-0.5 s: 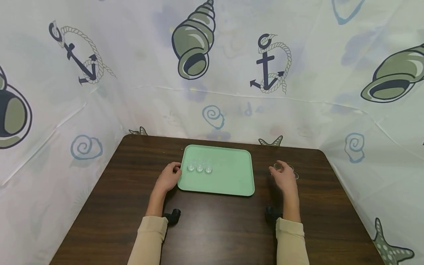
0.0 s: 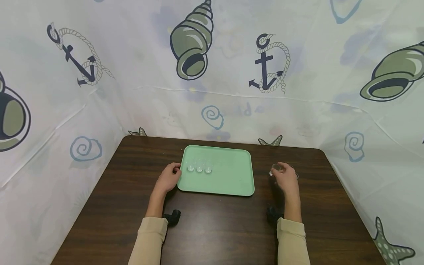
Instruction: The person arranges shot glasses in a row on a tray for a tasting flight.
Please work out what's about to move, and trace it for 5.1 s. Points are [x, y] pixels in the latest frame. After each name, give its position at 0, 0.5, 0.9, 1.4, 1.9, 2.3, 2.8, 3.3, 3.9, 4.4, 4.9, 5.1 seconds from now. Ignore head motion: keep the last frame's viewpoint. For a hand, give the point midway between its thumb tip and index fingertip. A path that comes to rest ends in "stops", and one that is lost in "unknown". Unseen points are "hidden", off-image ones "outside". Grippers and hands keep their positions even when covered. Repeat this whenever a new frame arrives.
clear shot glass: [274, 170] [274, 170] [273, 170] [270, 168] [265, 166] [260, 165] [253, 162] [243, 161] [231, 164] [223, 167] [219, 169] [218, 170]
right hand: [269, 166] [268, 168] [268, 169] [265, 166] [260, 163] [255, 163] [247, 161] [236, 159] [222, 161] [216, 164] [212, 166] [211, 167]

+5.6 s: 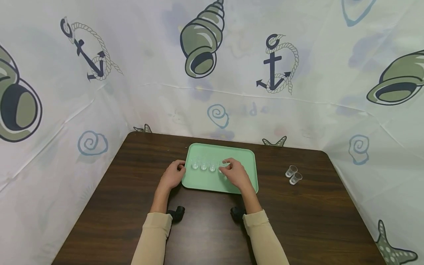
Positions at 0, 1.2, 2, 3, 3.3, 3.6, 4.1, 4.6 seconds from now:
right hand: [215, 165] [224, 164] [243, 159] [280, 161] [286, 164] [295, 167] [292, 173] [289, 176]

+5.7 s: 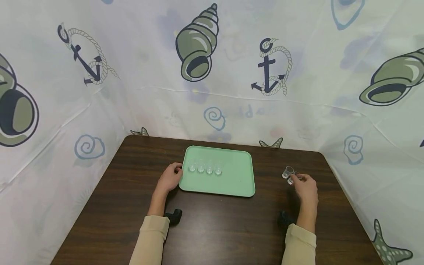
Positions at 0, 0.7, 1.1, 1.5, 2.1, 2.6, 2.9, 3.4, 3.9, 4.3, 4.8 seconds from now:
clear shot glass: [293, 179] [288, 172] [273, 167] [263, 162] [250, 159] [238, 159] [232, 164] [228, 169] stops
right hand: [289, 175] [282, 167] [267, 165] [256, 159] [242, 157] [229, 156] [224, 161] [221, 166] stops

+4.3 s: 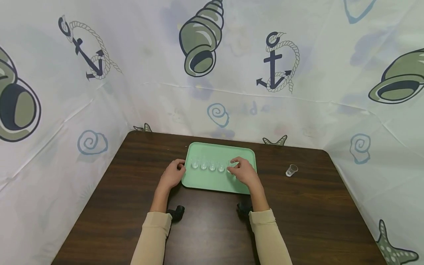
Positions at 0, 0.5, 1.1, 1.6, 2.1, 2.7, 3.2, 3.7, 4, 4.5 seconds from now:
right hand: [223, 165] [224, 166] [224, 168] [233, 167] [253, 161] [284, 162] [289, 164] [289, 165] [285, 167] [285, 169]

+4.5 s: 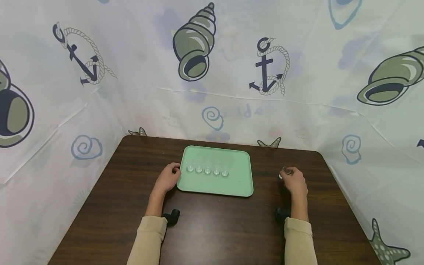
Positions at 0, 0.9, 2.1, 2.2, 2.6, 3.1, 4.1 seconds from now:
clear shot glass: [284, 172] [284, 173] [272, 166] [269, 166] [261, 165] [252, 166] [235, 172]
right hand: [279, 171] [278, 171] [266, 164] [263, 164] [254, 164] [244, 165] [229, 169]

